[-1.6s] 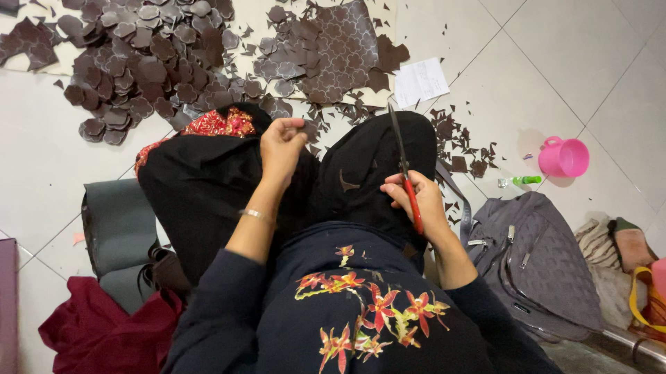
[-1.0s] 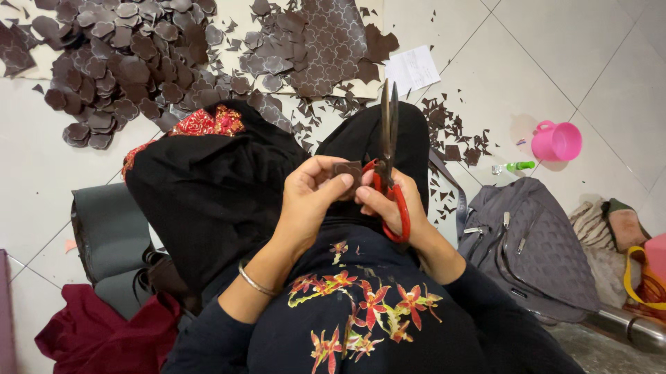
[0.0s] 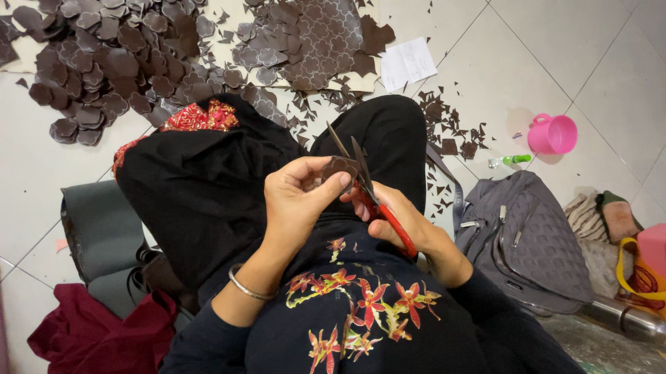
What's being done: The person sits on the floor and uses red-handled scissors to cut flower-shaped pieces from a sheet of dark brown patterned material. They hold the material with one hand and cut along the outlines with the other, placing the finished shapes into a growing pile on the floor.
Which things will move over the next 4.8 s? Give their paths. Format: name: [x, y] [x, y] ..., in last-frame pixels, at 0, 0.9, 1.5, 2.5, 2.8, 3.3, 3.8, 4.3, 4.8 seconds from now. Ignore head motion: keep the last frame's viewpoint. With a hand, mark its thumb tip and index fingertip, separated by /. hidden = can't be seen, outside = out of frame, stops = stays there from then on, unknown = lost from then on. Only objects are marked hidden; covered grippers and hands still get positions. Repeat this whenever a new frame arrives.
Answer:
red-handled scissors: [371, 194] [372, 194] [371, 196] [377, 158] [389, 140] [372, 177] [361, 185] [364, 189] [366, 190]
small dark brown flower-shaped piece: [341, 172] [339, 175] [340, 178] [343, 168] [349, 169] [332, 158] [336, 162] stops
left hand: [342, 176]/[339, 162] [341, 178]/[340, 168] [342, 179]/[340, 170] [344, 171]/[338, 159] [348, 176]/[345, 162] [339, 162]/[334, 143] [340, 162]/[334, 148] [342, 164]/[336, 152] [344, 168]/[337, 153]
right hand: [379, 232]/[347, 199] [392, 230]/[369, 217] [396, 233]/[361, 217] [355, 183]/[357, 172] [361, 164]/[364, 159] [359, 199]/[353, 182] [359, 216]/[345, 197] [372, 216]/[360, 211] [379, 220]/[355, 208]

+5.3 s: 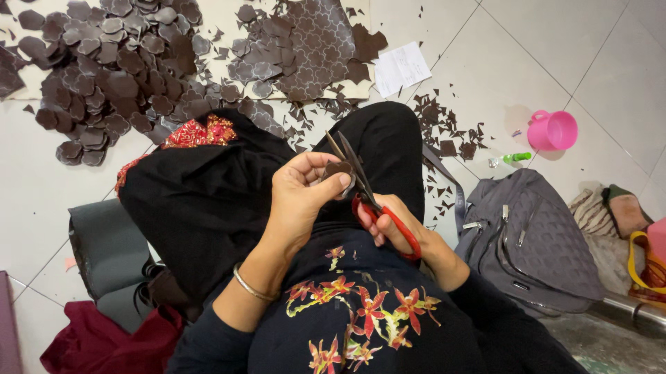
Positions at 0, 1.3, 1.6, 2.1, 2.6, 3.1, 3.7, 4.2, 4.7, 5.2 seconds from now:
red-handled scissors: [368, 195] [373, 183] [373, 184] [384, 168] [369, 178] [372, 176] [371, 172] [369, 170] [368, 168] [389, 160]
small dark brown flower-shaped piece: [339, 176] [330, 158] [332, 159] [320, 153] [334, 156] [328, 154] [332, 150] [333, 151] [332, 149] [321, 139]
left hand: [344, 177]/[339, 162] [335, 164]/[335, 152] [336, 165]/[336, 154] [325, 159]/[333, 142] [329, 161]/[323, 143] [329, 152]/[331, 136] [335, 151]/[317, 119] [336, 150]/[319, 115] [336, 149]/[318, 112] [322, 140]/[313, 109]
right hand: [388, 222]/[372, 226] [371, 209]/[364, 199] [379, 208]/[371, 208] [380, 183]/[371, 193] [362, 203]/[366, 197] [367, 200]/[369, 197] [367, 199]/[367, 197] [374, 190]/[363, 202] [376, 189]/[362, 201] [375, 171]/[380, 182]

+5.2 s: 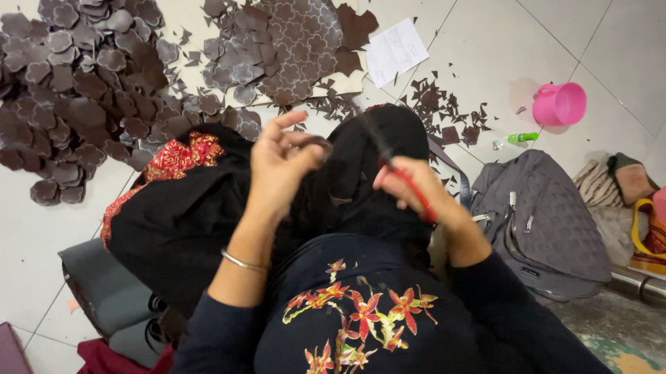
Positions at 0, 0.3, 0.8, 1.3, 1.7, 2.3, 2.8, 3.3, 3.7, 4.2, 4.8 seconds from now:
red-handled scissors: [392, 166] [467, 114] [429, 161] stops
small dark brown flower-shaped piece: [317, 149] [217, 118] hidden hidden hidden hidden hidden hidden hidden hidden hidden
left hand: [318, 150]/[304, 115] [230, 108]/[217, 93] [204, 102]/[167, 77] [303, 149]/[297, 132] [315, 110]/[285, 85] [255, 111]/[240, 117] [273, 94]/[267, 113] [287, 115]/[276, 113] [288, 103]/[272, 104] [294, 114]/[281, 107] [295, 97]/[276, 100]
right hand: [377, 174]/[383, 182] [443, 112]/[455, 133] [440, 158]/[450, 153] [451, 145]/[477, 135] [439, 159]/[460, 146] [437, 161]/[458, 147] [442, 158]/[463, 142] stops

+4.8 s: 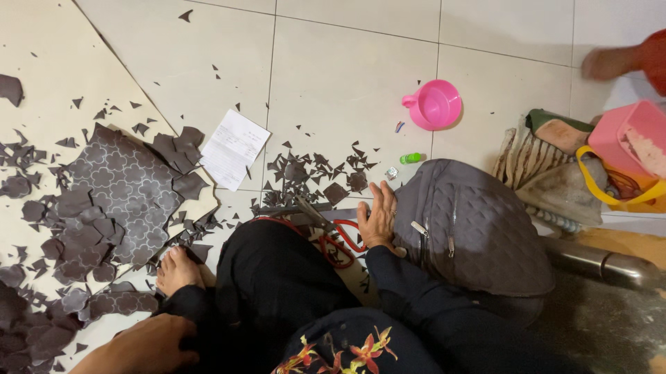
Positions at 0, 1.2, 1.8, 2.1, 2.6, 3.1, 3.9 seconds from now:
left hand: [172, 229]/[166, 231] [187, 355]/[178, 344] [182, 324]/[178, 305] [156, 333]/[171, 312] outside [70, 373]/[107, 343] outside
right hand: [359, 196]/[372, 172] [359, 195]/[372, 170] [360, 196]/[373, 172] [359, 191]/[373, 168] [356, 185]/[371, 161] [360, 182]/[373, 160] [115, 89]/[107, 58]

